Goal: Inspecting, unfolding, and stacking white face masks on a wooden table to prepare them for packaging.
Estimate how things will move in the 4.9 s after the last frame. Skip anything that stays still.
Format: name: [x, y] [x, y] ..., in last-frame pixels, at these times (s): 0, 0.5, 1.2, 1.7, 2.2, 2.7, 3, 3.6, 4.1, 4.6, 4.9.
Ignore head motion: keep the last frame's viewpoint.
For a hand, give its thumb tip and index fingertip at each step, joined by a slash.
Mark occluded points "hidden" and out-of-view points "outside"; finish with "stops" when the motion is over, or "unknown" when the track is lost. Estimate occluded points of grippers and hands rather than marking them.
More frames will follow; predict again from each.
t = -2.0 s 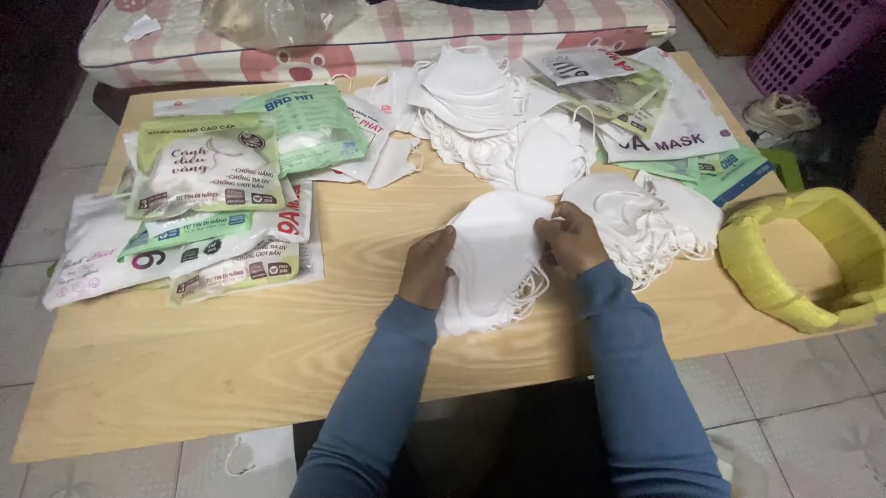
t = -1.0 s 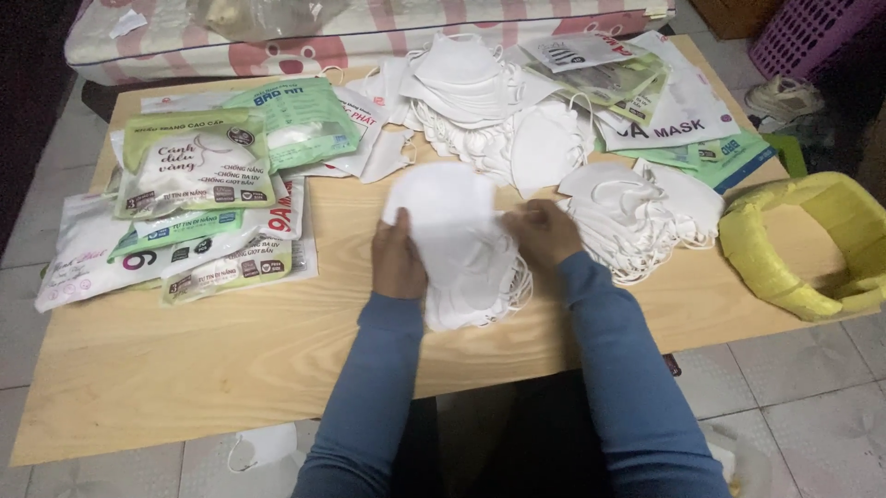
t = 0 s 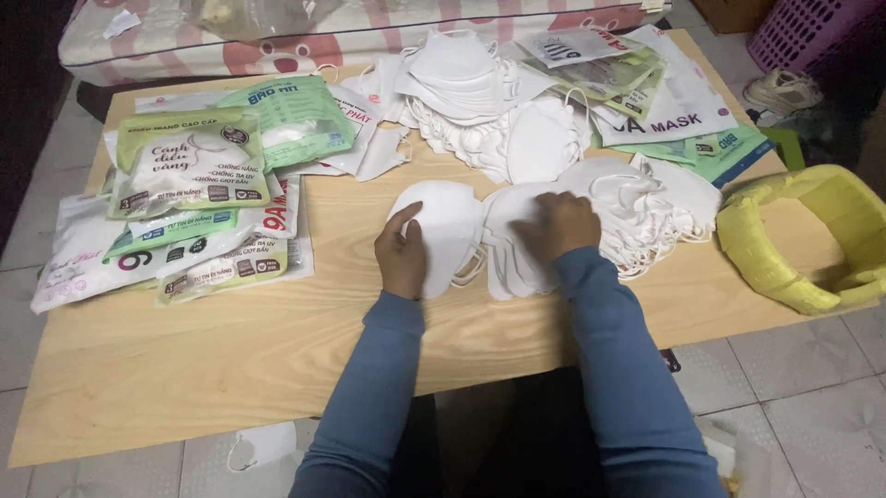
left hand: [412, 227]/[420, 206] [416, 221]/[422, 208] [415, 218]/[414, 208] [417, 224]/[428, 211] [430, 221]/[426, 208] [414, 223]/[422, 208] [415, 222]/[423, 209] [438, 221]/[431, 214] [412, 221]/[412, 201] [414, 220]/[418, 205] [420, 217]/[421, 204]
right hand: [519, 225]/[541, 202] [542, 223]/[538, 216] [479, 241]/[488, 220] [537, 240]/[536, 227] [447, 253]/[439, 240] [526, 253]/[534, 227] [535, 239]/[538, 232] [448, 247]/[449, 237] [530, 245]/[532, 228] [514, 232]/[521, 220] [523, 211]/[524, 210]

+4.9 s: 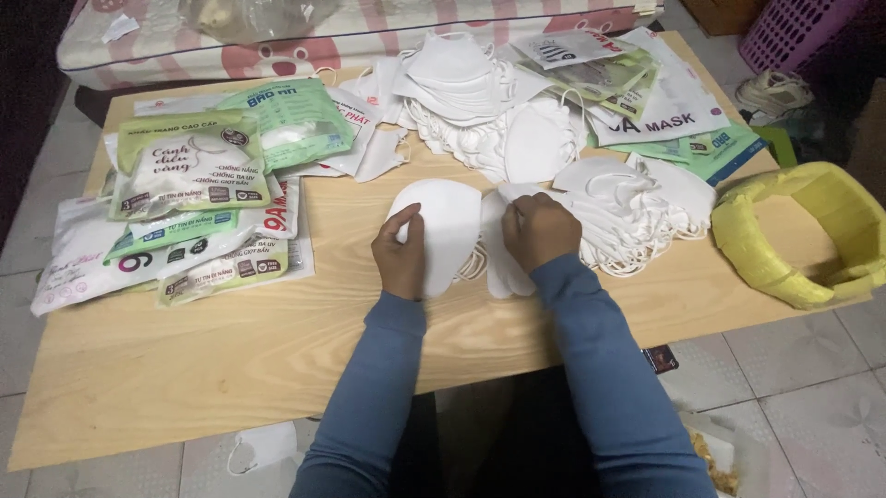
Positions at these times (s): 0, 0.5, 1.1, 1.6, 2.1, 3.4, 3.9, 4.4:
left hand: [416, 217]/[417, 205] [416, 219]/[417, 212] [411, 220]/[411, 204] [427, 218]/[427, 215] [404, 218]/[396, 191] [404, 213]/[375, 183] [409, 217]/[416, 206] [411, 218]/[417, 205]
right hand: [518, 210]/[519, 209] [472, 226]/[467, 218] [530, 224]/[530, 216] [439, 249]/[437, 233] [509, 247]/[513, 226] [518, 254]/[518, 234] [517, 251]/[516, 241] [514, 239]/[517, 230]

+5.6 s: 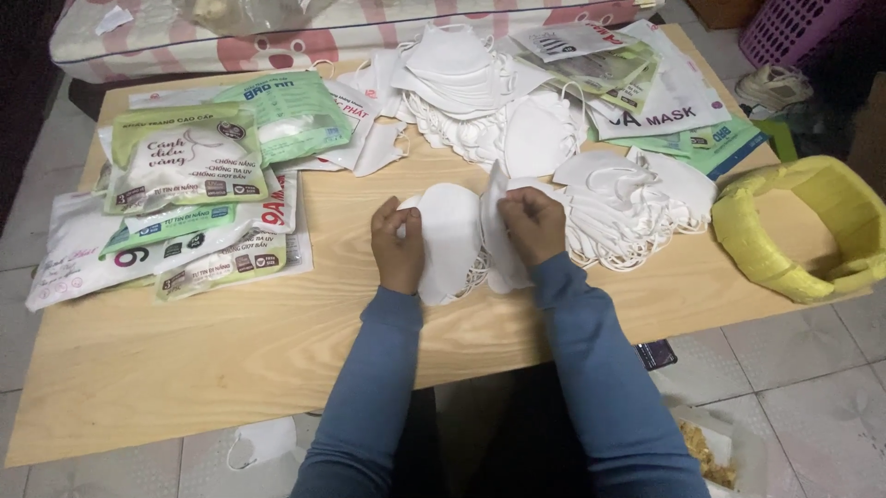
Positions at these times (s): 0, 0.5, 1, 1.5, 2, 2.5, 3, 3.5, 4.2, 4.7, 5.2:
small stack of white face masks: [446, 238] [446, 239] [442, 237] [438, 249] [446, 241] [445, 234] [449, 255] [448, 255] [447, 261] [453, 246] [445, 237]
white face mask: [501, 219] [453, 222] hidden hidden hidden hidden hidden hidden hidden hidden hidden
white face mask: hidden hidden [519, 222] [490, 191] [449, 222] hidden hidden hidden hidden hidden hidden
white face mask: hidden hidden hidden hidden [521, 223] [526, 203] [466, 222] [459, 218] [470, 218] [460, 228] hidden
left hand: [414, 209]/[417, 212] [430, 213]/[430, 210] [403, 217]/[407, 211] [406, 216]/[409, 209] [415, 212]/[414, 205] [416, 216]/[401, 190] [423, 210]/[429, 206] [421, 209]/[430, 213] [428, 212]/[430, 224] [424, 209]/[427, 224] [425, 224]/[427, 207]
right hand: [506, 204]/[502, 201] [442, 235]/[443, 225] [533, 223]/[558, 198] [524, 194]/[526, 193] [548, 209]/[564, 200] [559, 189]/[570, 186] [500, 206]/[509, 193] [509, 204]/[505, 202] [531, 187]/[531, 185] [510, 201]/[507, 197] [532, 221]/[558, 197]

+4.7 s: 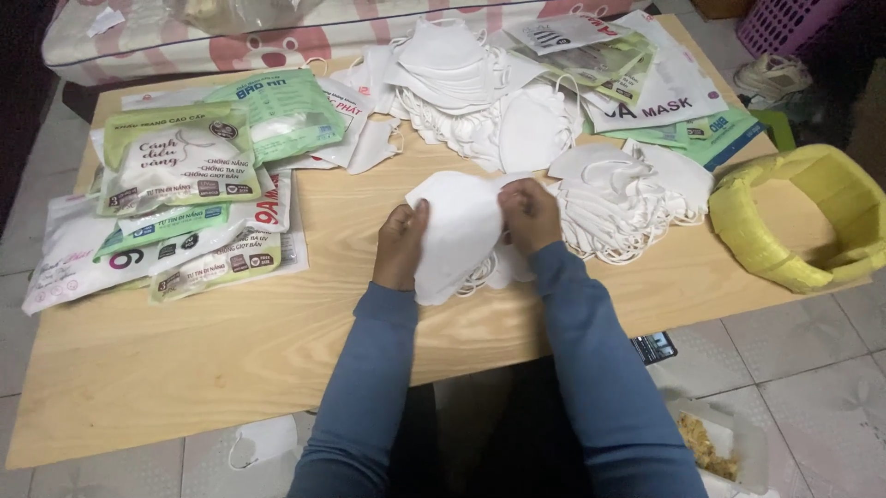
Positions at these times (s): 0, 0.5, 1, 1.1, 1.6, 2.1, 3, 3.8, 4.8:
white face mask: hidden [515, 216] [507, 178] [477, 188] [443, 223] hidden hidden hidden hidden
white face mask: hidden hidden hidden hidden [515, 220] [534, 194] [449, 216] hidden hidden
white face mask: hidden hidden hidden hidden hidden hidden hidden [516, 228] [458, 228]
left hand: [420, 205]/[424, 220] [421, 220]/[423, 203] [413, 202]/[414, 203] [416, 198]/[415, 201] [403, 211]/[407, 214] [420, 209]/[416, 205] [412, 210]/[409, 203] [404, 209]/[401, 204] [415, 200]/[413, 197]
right hand: [507, 195]/[504, 192] [530, 216]/[556, 191] [542, 181]/[548, 184] [513, 194]/[516, 195] [525, 220]/[551, 203] [549, 185]/[558, 186] [520, 188]/[532, 188] [530, 227]/[545, 214] [491, 200]/[501, 204]

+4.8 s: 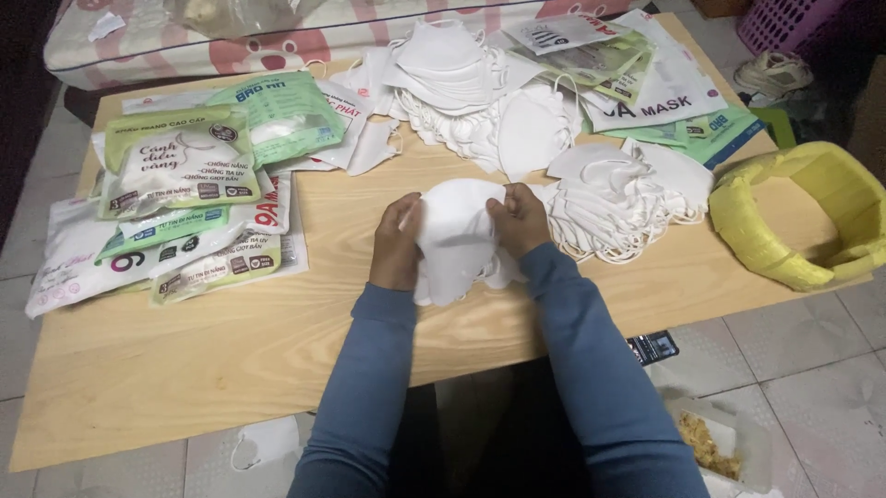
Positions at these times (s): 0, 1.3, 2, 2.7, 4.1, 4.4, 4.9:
small stack of white face masks: [451, 246] [439, 261] [444, 260] [439, 250] [444, 241] [443, 242] [453, 243]
white face mask: [460, 228] [472, 221] [466, 216] [438, 245] hidden hidden hidden
white face mask: hidden hidden hidden hidden [505, 236] [523, 189] [444, 230]
left hand: [416, 200]/[414, 197] [422, 208]/[429, 211] [427, 220]/[409, 186] [407, 220]/[409, 211] [408, 210]/[398, 191] [411, 216]/[413, 200] [426, 212]/[413, 207]
right hand: [493, 200]/[503, 204] [504, 193]/[501, 193] [495, 193]/[498, 191] [521, 225]/[551, 202] [512, 232]/[533, 215] [551, 187]/[563, 179] [469, 216]/[484, 204]

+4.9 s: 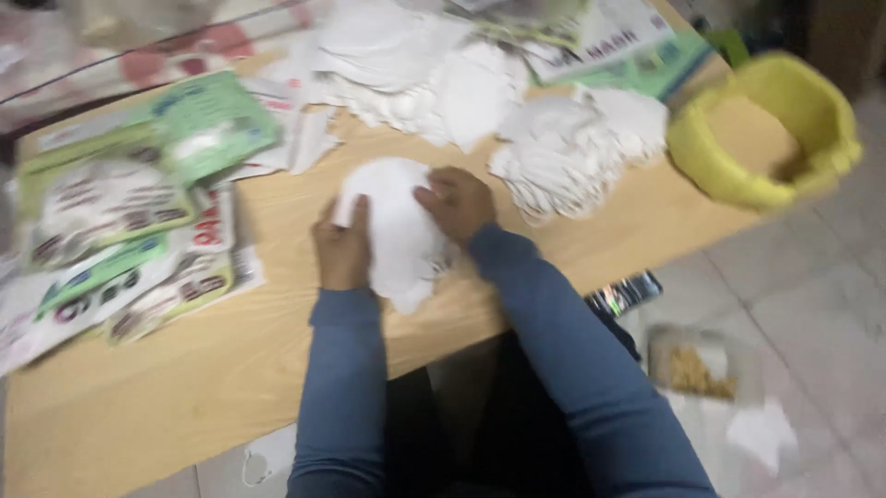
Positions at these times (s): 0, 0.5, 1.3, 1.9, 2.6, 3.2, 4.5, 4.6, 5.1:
small stack of white face masks: [393, 228] [409, 215] [449, 178] stops
thin bunch of white face masks: hidden [303, 196] [366, 210] [369, 206] [370, 217] [370, 211] [359, 204] stops
left hand: [365, 200]/[353, 196] [268, 207]/[268, 199] [339, 199]/[331, 188] [320, 185]/[340, 177] [357, 200]/[333, 192] [352, 211]/[349, 193] [327, 212]/[297, 180] [329, 214]/[334, 189] [338, 212]/[342, 190]
right hand: [414, 195]/[429, 178] [395, 252]/[394, 200] [472, 176]/[470, 179] [395, 211]/[393, 188] [469, 196]/[472, 162] [456, 204]/[455, 193] [466, 201]/[465, 181] stops

